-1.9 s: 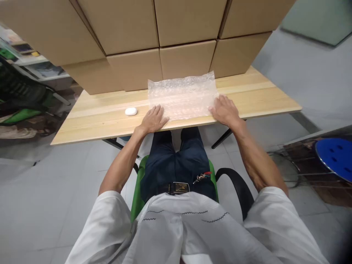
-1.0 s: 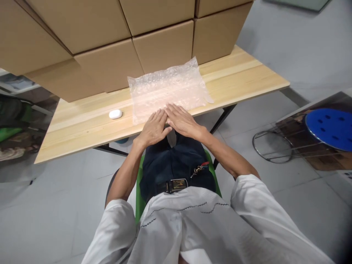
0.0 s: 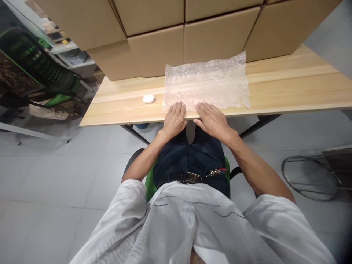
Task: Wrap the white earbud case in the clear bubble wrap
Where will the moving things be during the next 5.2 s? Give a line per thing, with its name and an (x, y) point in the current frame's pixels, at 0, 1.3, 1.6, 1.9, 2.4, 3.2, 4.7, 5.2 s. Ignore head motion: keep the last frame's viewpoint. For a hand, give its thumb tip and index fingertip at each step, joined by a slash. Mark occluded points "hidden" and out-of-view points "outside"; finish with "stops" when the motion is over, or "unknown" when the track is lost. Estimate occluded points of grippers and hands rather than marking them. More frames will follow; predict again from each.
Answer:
clear bubble wrap sheet: (207, 85) (207, 85) (207, 85) (207, 85) (207, 85) (207, 84) (213, 91) (213, 93)
left hand: (184, 120)/(185, 105) (183, 121)/(186, 105) (183, 120)/(184, 105) (184, 120)/(183, 105) (187, 120)/(184, 108) (189, 121)/(187, 107) (194, 113)/(186, 102) (195, 113)/(189, 102)
right hand: (193, 120)/(193, 104) (220, 111)/(227, 99) (223, 108)/(232, 98) (192, 103)/(202, 92) (177, 101)/(179, 96) (215, 96)/(223, 86) (181, 95)/(179, 91) (172, 90)/(172, 82)

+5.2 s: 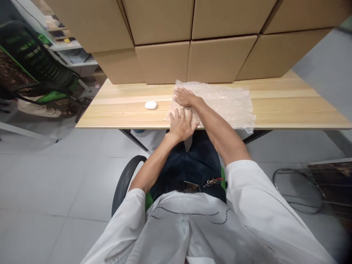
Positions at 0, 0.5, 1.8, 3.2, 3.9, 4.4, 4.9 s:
clear bubble wrap sheet: (213, 106) (221, 105) stops
left hand: (196, 123)/(189, 112) (193, 123)/(189, 110) (151, 84)/(177, 84) (200, 118)/(191, 106) (200, 119)/(191, 107) (200, 113)/(191, 104) (195, 116)/(189, 104)

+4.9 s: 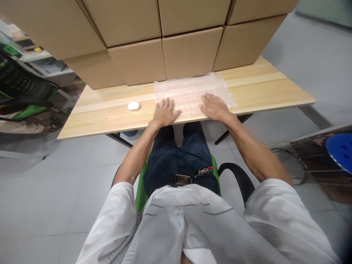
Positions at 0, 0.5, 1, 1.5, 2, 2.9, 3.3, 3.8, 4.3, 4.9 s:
left hand: (179, 110)/(173, 100) (175, 112)/(172, 101) (176, 113)/(172, 102) (176, 113)/(172, 102) (177, 113)/(172, 102) (175, 117)/(171, 102) (182, 124)/(173, 102) (180, 126)/(174, 103) (186, 119)/(178, 105) (148, 106)/(148, 97)
right hand: (199, 105)/(202, 96) (171, 115)/(173, 106) (181, 116)/(185, 104) (194, 113)/(197, 102) (205, 110)/(209, 99) (168, 112)/(170, 107) (179, 111)/(183, 103) (197, 106)/(200, 98) unknown

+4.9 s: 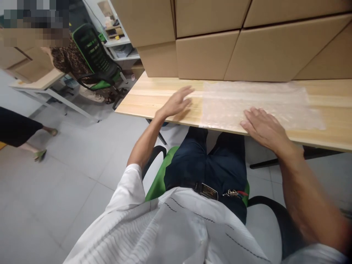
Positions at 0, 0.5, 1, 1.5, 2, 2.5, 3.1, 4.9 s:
white earbud case: (185, 99) (187, 99) (187, 104) (206, 101) (219, 108) (218, 109) (226, 117) (227, 109)
left hand: (195, 101)/(198, 92) (183, 104)/(185, 101) (188, 107)/(190, 100) (198, 109)/(203, 93) (205, 129)/(211, 121) (215, 131)/(228, 132) (216, 135)/(219, 118) unknown
right hand: (243, 123)/(241, 113) (242, 117)/(236, 108) (189, 106)/(186, 99) (201, 98)/(199, 102) (220, 102)/(221, 103) (220, 103)/(218, 105) (233, 121)/(229, 113) (239, 109)/(235, 119)

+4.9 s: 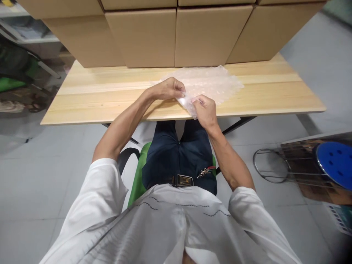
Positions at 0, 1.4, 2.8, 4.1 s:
right hand: (192, 97)/(190, 106) (192, 93)/(191, 98) (206, 88)/(204, 91) (197, 89)/(198, 96)

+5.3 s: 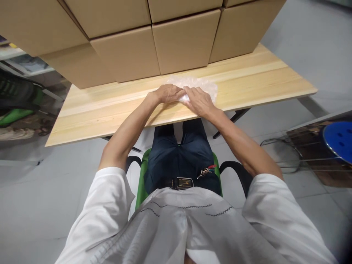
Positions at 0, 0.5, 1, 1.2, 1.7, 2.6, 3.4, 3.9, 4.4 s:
clear bubble wrap sheet: (190, 90) (187, 89) (186, 89) (187, 88) (190, 88) (185, 95) (176, 88) (169, 92) (164, 93)
left hand: (185, 93)/(182, 97) (178, 102)/(181, 89) (190, 98)/(187, 95) (190, 92)/(184, 93) (187, 83)/(185, 78) (183, 103)/(188, 89) (176, 87)/(177, 83) (170, 91)/(172, 87) (164, 95)/(163, 101)
right hand: (183, 102)/(184, 89) (188, 102)/(190, 96) unknown

